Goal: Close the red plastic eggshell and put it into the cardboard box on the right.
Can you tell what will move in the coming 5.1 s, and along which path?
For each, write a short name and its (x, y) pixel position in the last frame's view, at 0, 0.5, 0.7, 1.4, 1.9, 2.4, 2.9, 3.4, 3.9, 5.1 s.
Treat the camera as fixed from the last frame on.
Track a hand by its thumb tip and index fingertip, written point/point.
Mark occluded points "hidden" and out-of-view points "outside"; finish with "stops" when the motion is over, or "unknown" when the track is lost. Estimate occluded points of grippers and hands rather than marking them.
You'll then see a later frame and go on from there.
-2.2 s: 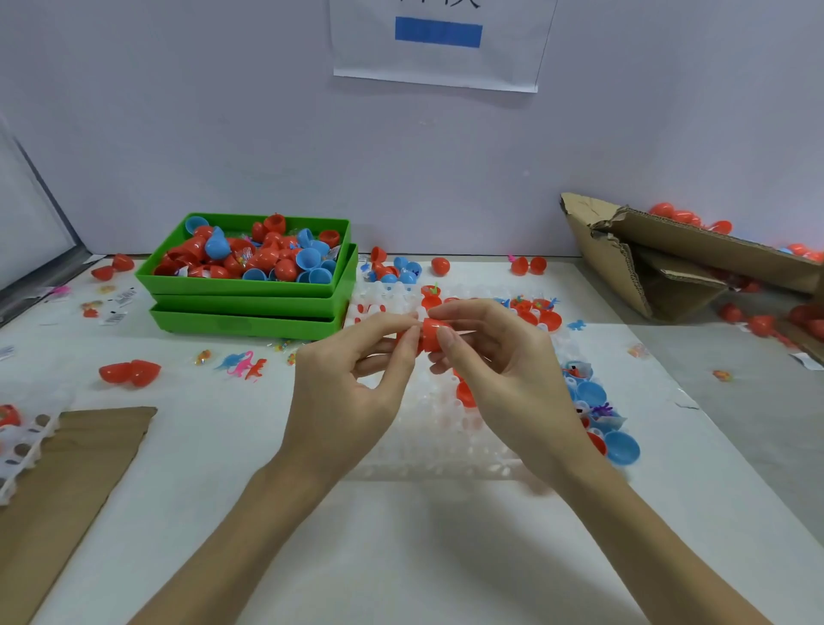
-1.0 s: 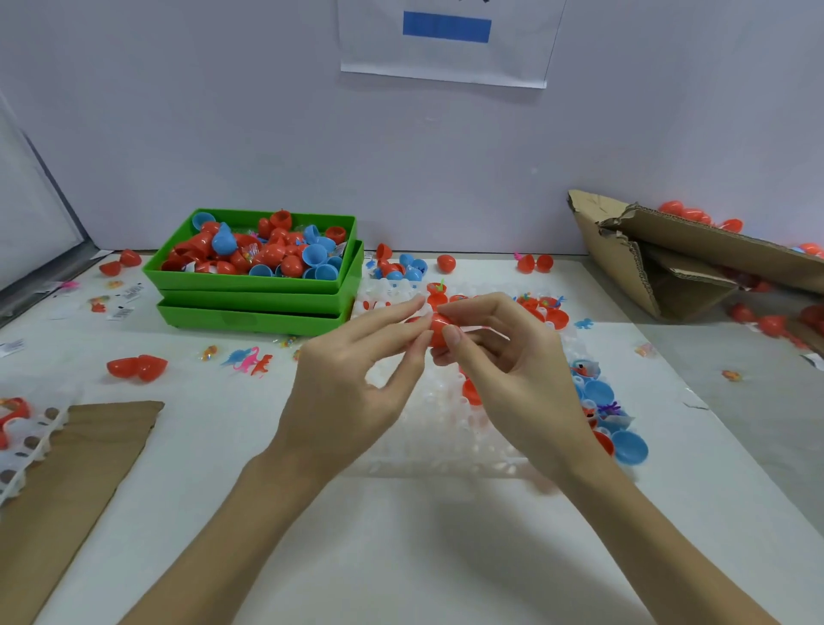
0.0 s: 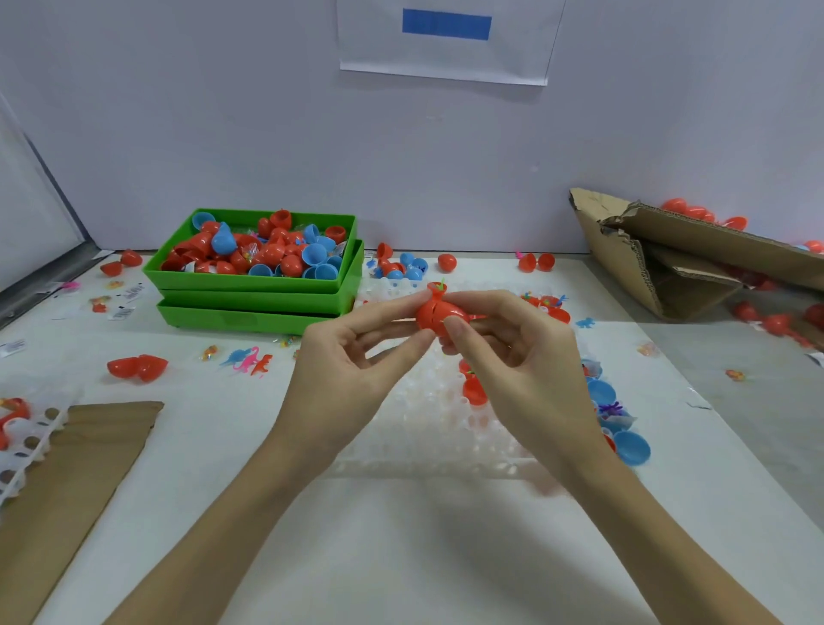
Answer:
red plastic eggshell: (440, 318) (434, 325) (432, 331) (438, 322) (432, 324) (436, 331) (434, 326) (424, 331) (430, 321) (438, 341)
left hand: (426, 339)/(428, 294) (432, 349)/(422, 301) (429, 350)/(421, 308) (429, 340)/(431, 291) (436, 348)/(432, 292) (433, 347)/(435, 290) (444, 347)/(432, 292) (440, 342)/(429, 304) (424, 332)/(431, 297) (431, 362)/(437, 306)
right hand: (448, 322)/(446, 295) (453, 324)/(441, 289) (448, 330)/(440, 293) (454, 327)/(436, 306) (452, 324)/(413, 303) (451, 321)/(420, 302) (448, 324)/(421, 298) (443, 324)/(405, 312) (446, 315)/(406, 311) (461, 332)/(413, 306)

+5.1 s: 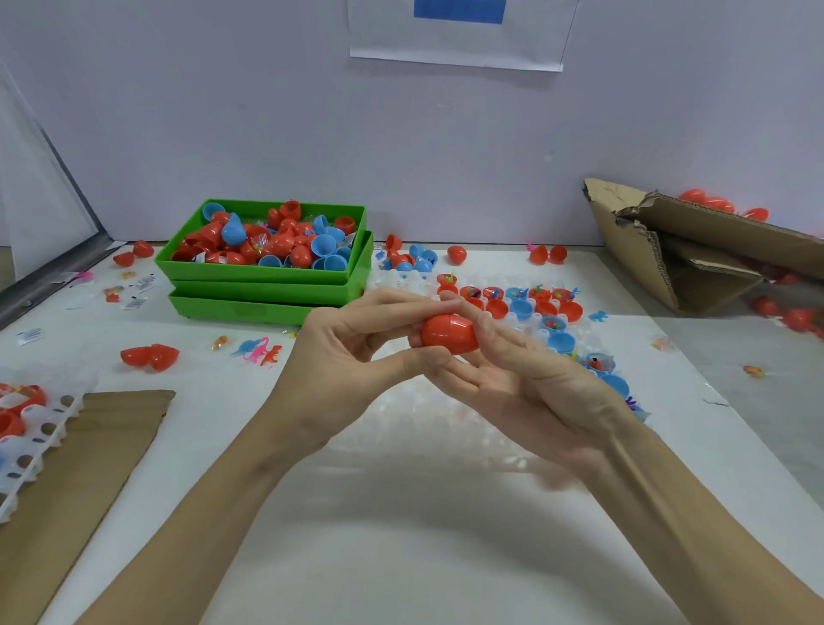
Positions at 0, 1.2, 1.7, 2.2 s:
red plastic eggshell: (449, 332) (436, 329) (431, 322) (450, 313)
left hand: (441, 354)/(448, 297) (441, 327)/(450, 309) stops
right hand: (474, 323)/(424, 296) (457, 325)/(411, 296) (443, 314)/(403, 306) (466, 296)/(412, 295)

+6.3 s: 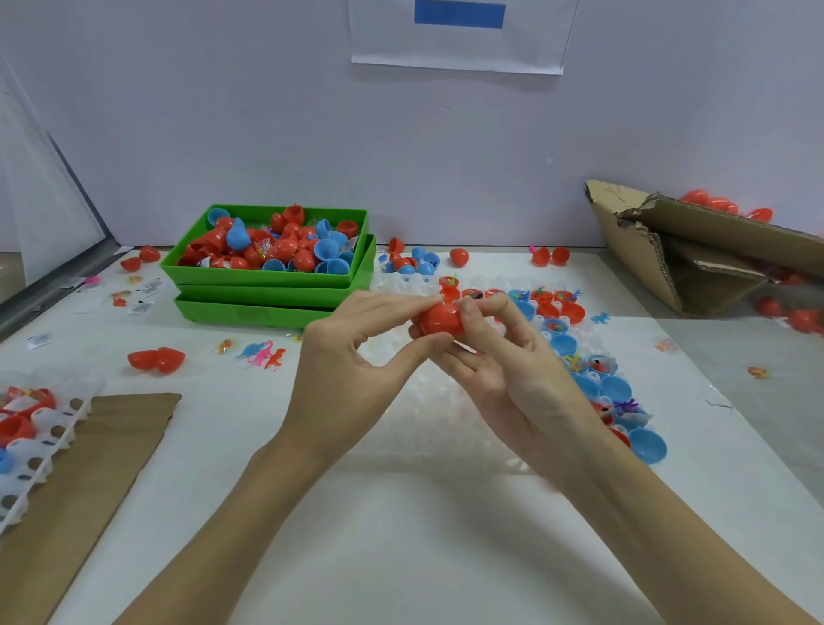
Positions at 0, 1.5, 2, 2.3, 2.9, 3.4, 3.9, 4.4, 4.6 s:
red plastic eggshell: (443, 320) (445, 312) (439, 322) (439, 327) (538, 249) (613, 185) hidden hidden hidden
right hand: (463, 320)/(446, 305) (438, 322)/(453, 289) unknown

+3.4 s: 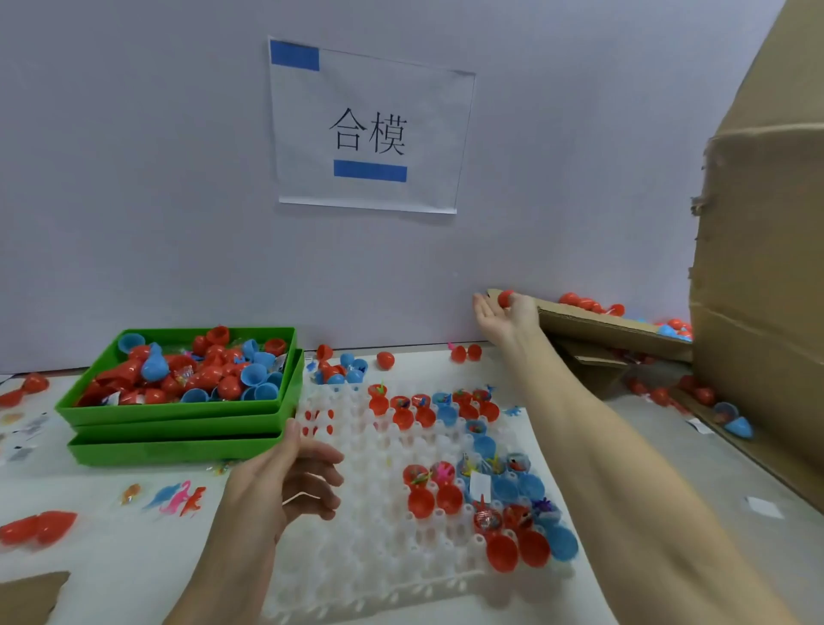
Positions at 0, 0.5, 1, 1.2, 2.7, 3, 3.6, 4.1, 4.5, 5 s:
red plastic eggshell: (418, 492) (418, 492) (418, 492) (416, 492) (370, 458) (391, 464) (391, 464) (385, 467) (376, 463) (381, 459)
left hand: (296, 424)/(340, 464) (330, 441)/(349, 468) (433, 535)/(432, 509) (429, 520)/(415, 513) (383, 471)/(370, 438) (395, 478)/(387, 443) (391, 485)/(378, 441) (394, 487)/(373, 446) (391, 480)/(370, 452) (394, 480)/(370, 444)
right hand: (502, 294)/(488, 299) (478, 353)/(455, 347) (476, 423)/(455, 426) (467, 428)/(445, 431) (394, 461)/(377, 435) (395, 460)/(395, 439) (394, 462)/(389, 434) (398, 461)/(385, 437) (389, 464)/(376, 433) (405, 449)/(385, 431)

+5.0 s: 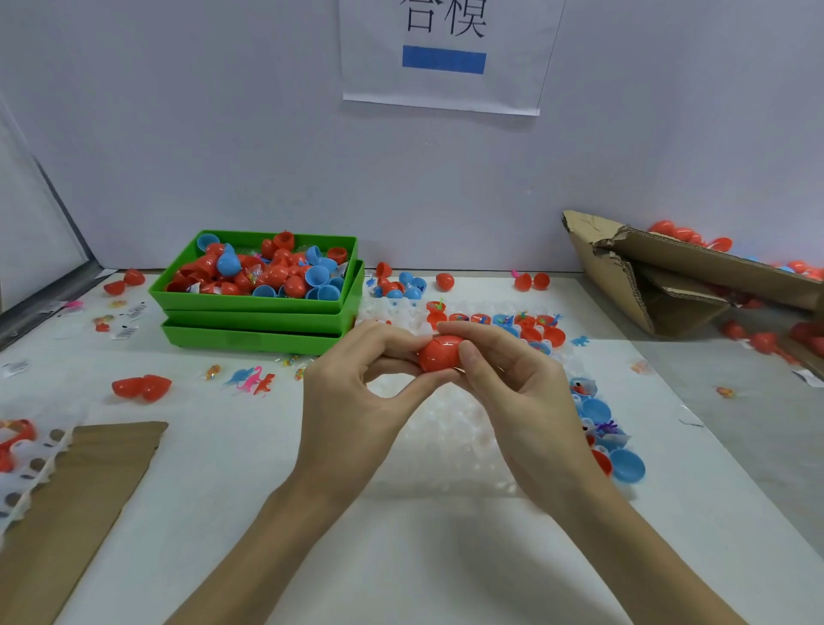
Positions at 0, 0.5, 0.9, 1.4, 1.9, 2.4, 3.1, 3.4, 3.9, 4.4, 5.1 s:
left hand: (452, 374)/(430, 338) (444, 373)/(426, 342) (436, 379)/(429, 352) (435, 364)/(440, 325) (453, 370)/(453, 324) (452, 370)/(448, 329) (425, 351)/(451, 360) (424, 343)/(461, 355) (419, 322)/(457, 325) (463, 364)/(437, 311) (443, 363)/(441, 340)
right hand: (465, 347)/(445, 328) (443, 362)/(441, 326) (429, 375)/(433, 344) (443, 361)/(432, 313) (446, 354)/(409, 321) (451, 349)/(407, 344) (422, 375)/(438, 320) (421, 382)/(424, 331) (426, 371)/(428, 326) (446, 353)/(398, 336) (436, 359)/(392, 346)

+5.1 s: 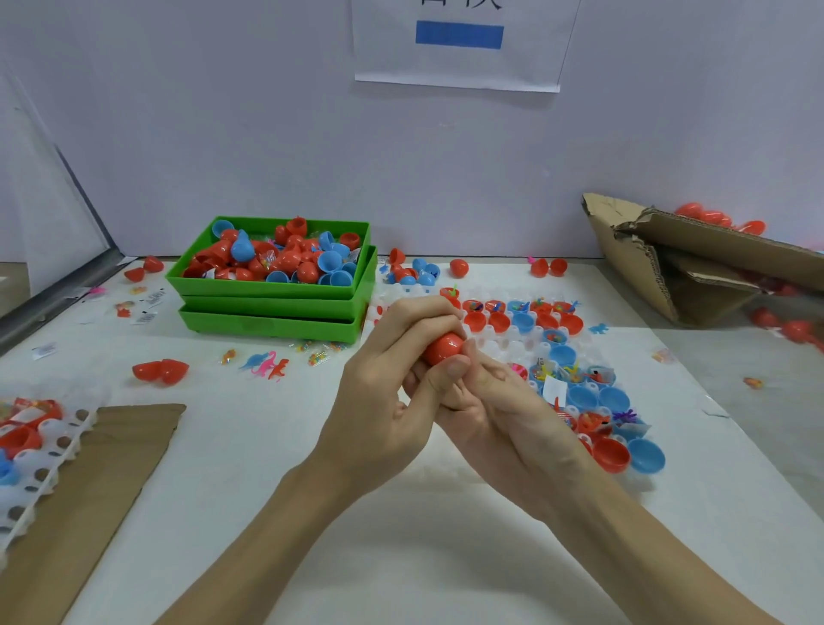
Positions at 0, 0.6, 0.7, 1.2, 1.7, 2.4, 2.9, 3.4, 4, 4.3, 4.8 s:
red plastic eggshell: (444, 349) (453, 314) (512, 242) (650, 205) hidden hidden hidden hidden hidden hidden hidden
red plastic eggshell: (518, 372) (518, 372) (518, 372) (518, 372) (518, 372) (493, 341) (466, 340) (466, 346) (457, 338) (462, 334) (457, 344)
left hand: (455, 347)/(453, 324) (455, 359)/(421, 271) (448, 354)/(427, 275) (460, 382)/(462, 388) (546, 463)/(536, 402) (495, 385)/(486, 375) (468, 355)/(450, 314) (451, 340)/(457, 320) (448, 347)/(442, 311) (453, 355)/(449, 308) (460, 363)/(445, 327)
right hand: (448, 344)/(403, 330) (464, 320)/(446, 307) (513, 250)/(496, 248) (577, 217)/(567, 212) (575, 311)/(548, 307) (512, 340)/(487, 321) (480, 356)/(472, 327) (466, 361)/(464, 327) (462, 352)/(462, 321) (470, 348)/(465, 314) (470, 350)/(454, 321)

